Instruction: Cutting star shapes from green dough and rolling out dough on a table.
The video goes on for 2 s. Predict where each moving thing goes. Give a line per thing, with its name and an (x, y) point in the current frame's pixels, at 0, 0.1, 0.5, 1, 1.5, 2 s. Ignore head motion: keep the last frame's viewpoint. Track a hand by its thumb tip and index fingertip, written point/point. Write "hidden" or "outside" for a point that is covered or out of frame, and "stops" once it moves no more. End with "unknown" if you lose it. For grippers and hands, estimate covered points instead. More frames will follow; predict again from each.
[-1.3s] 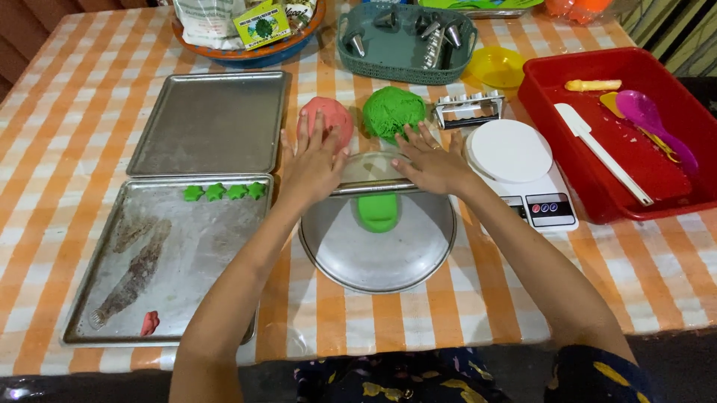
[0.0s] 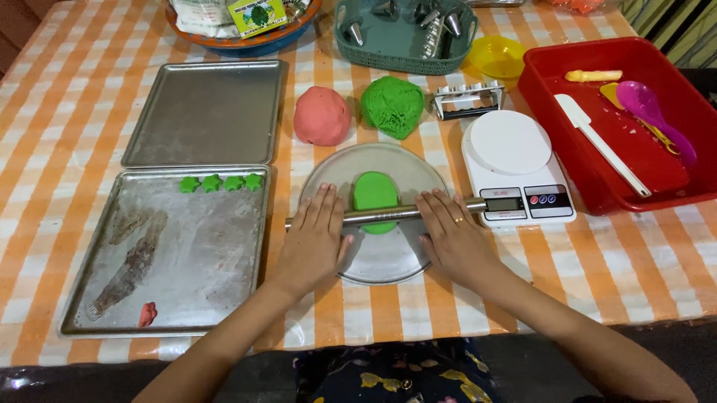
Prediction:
metal rolling pin: (384, 215) (386, 219) (385, 218) (376, 193) (370, 168) (374, 177)
left hand: (353, 236)/(342, 201) (352, 246)/(343, 209) (358, 240)/(342, 205) (351, 173)/(349, 149) (329, 117)/(323, 88) (340, 144)/(339, 127)
right hand: (421, 237)/(417, 200) (422, 248)/(420, 209) (408, 223)/(414, 197) (387, 168)/(387, 134) (393, 113)/(401, 75) (386, 151)/(393, 125)

